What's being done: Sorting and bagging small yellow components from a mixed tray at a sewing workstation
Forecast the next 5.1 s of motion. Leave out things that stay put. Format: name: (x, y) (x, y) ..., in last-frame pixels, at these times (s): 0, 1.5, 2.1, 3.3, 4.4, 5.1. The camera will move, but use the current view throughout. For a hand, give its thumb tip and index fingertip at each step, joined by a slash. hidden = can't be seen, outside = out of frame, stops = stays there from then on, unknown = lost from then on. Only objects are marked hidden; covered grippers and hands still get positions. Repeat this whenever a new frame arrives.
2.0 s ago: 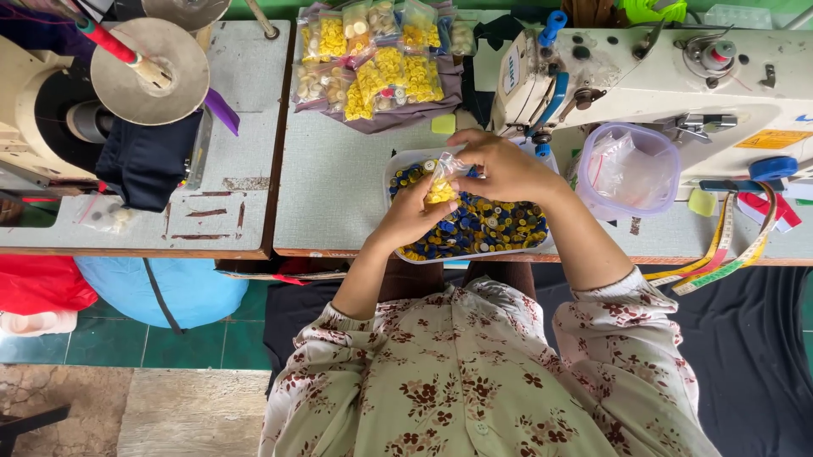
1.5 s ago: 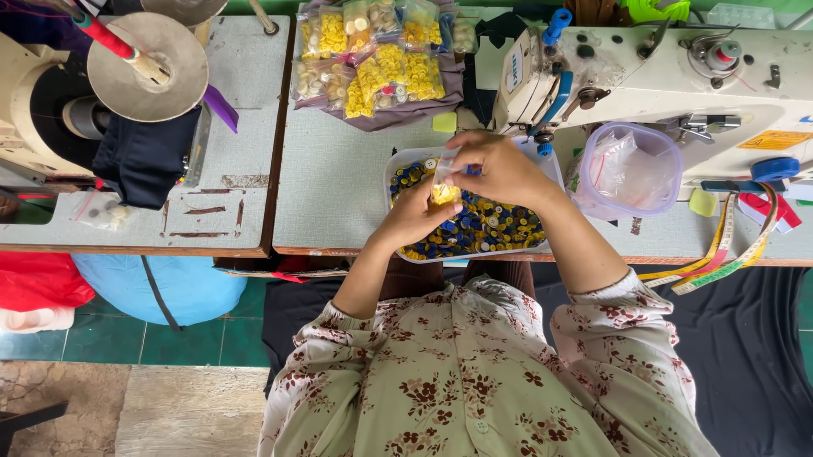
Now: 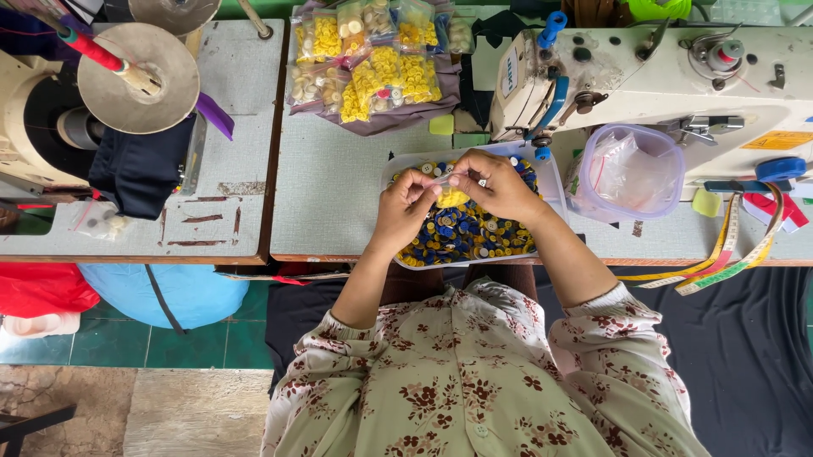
small zip bag full of yellow buttons: (450, 192) (428, 175) (429, 128) (403, 65) (391, 66) (391, 66)
left hand: (439, 189)/(434, 187) (448, 193)/(414, 142) (439, 194)/(423, 161) (412, 190)/(398, 163) (418, 194)/(412, 171) (422, 190)/(430, 179)
right hand: (450, 177)/(453, 178) (452, 194)/(446, 185) (446, 135)/(448, 123) (416, 89)/(409, 81) (589, 177)/(583, 143) (443, 186)/(432, 156)

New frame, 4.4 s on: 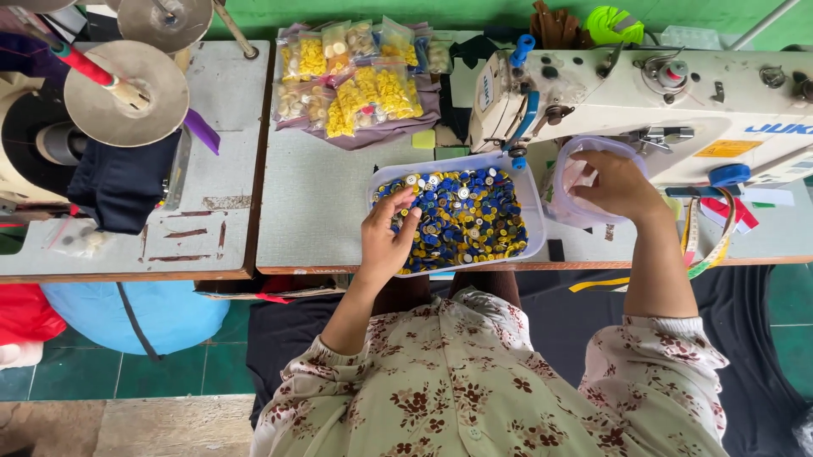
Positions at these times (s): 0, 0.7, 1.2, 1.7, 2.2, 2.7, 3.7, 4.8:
small clear zip bag: hidden (425, 207) (421, 205) (423, 208) (426, 202) (412, 197) (410, 195) (406, 193)
left hand: (418, 211)/(412, 190) (420, 207)/(427, 196) (408, 208)/(411, 211) (409, 208)/(410, 198) (440, 214)/(425, 180) (431, 201)/(409, 171) (428, 203)/(407, 172) (425, 200)/(402, 171)
right hand: (574, 192)/(567, 161) (441, 203)/(430, 175) (435, 205)/(426, 201) (430, 206)/(422, 200) (479, 212)/(470, 212) (476, 239)/(464, 214) (490, 197)/(479, 185) (476, 192)/(474, 175)

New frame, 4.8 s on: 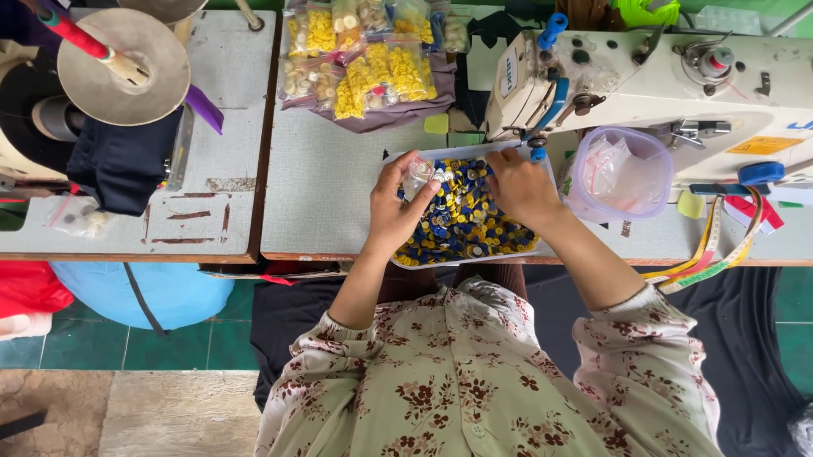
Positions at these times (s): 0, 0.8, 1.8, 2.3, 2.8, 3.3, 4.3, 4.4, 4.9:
small clear zip bag: (418, 178) (430, 189) (430, 190) (432, 194) (426, 190) stops
left hand: (437, 186)/(414, 154) (447, 202)/(432, 166) (445, 204)/(431, 168) (449, 210)/(434, 171) (444, 201)/(428, 166) stops
right hand: (491, 178)/(489, 160) (470, 183)/(467, 181) (468, 189)/(465, 188) (454, 187)/(452, 180) (469, 175)/(459, 175) (462, 192)/(454, 183) (450, 175)/(443, 175) (458, 165)/(445, 166) (461, 186)/(459, 183)

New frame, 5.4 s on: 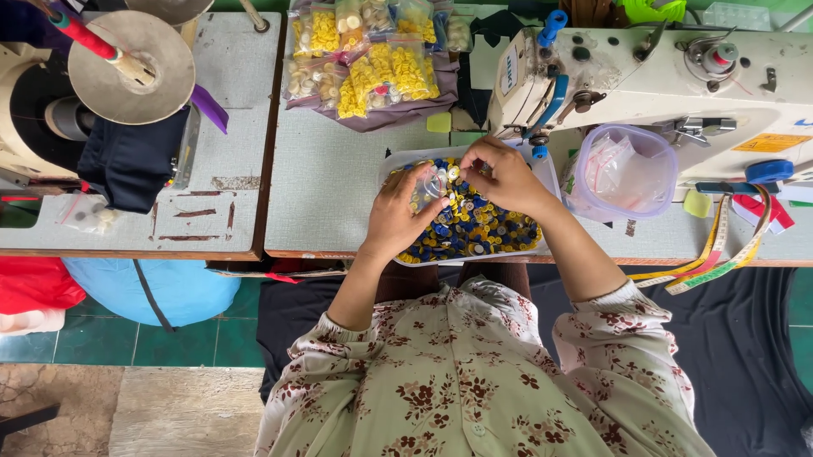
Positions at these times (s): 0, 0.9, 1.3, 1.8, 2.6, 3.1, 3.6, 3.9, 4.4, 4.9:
small clear zip bag: (429, 185) (425, 187) (423, 185) (423, 184) (422, 184) (408, 179) stops
left hand: (447, 201)/(430, 167) (444, 197)/(424, 164) (445, 197)/(424, 163) (440, 196)/(422, 162) (442, 196)/(421, 161) (426, 182)/(406, 155) stops
right hand: (465, 170)/(464, 168) (449, 186)/(446, 184) (453, 179)/(450, 181) (452, 174)/(450, 175) (446, 169)/(441, 167) (420, 192)/(415, 188) (434, 175)/(427, 177) (431, 183)/(420, 189) (423, 187)/(415, 189) (415, 193)/(409, 185)

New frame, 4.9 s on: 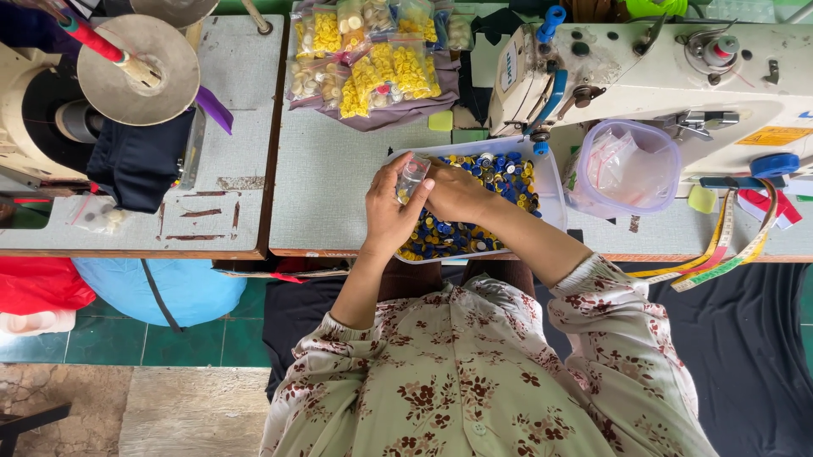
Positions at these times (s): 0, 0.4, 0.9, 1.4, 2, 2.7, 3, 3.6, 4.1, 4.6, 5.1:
right hand: (418, 192)/(412, 184) (443, 157)/(438, 159) (444, 148)/(430, 144) (431, 187)/(428, 187) (452, 153)/(442, 151) (463, 193)/(451, 193) (455, 189)/(449, 191) (446, 186)/(447, 189) (447, 167)/(424, 172) (456, 195)/(452, 200) (452, 195)/(451, 195)

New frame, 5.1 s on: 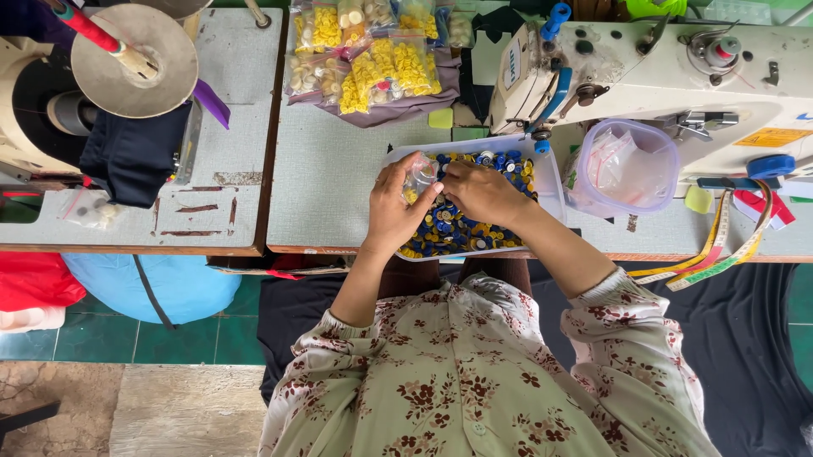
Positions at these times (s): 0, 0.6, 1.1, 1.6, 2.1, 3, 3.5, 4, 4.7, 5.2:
right hand: (450, 194)/(449, 193) (450, 160)/(445, 158) (464, 188)/(454, 199) (456, 198)/(451, 201) (457, 194)/(455, 194) (466, 193)/(454, 199) (468, 191)/(459, 193) (460, 202)/(457, 195) (449, 197)/(445, 199) (447, 201)/(444, 198)

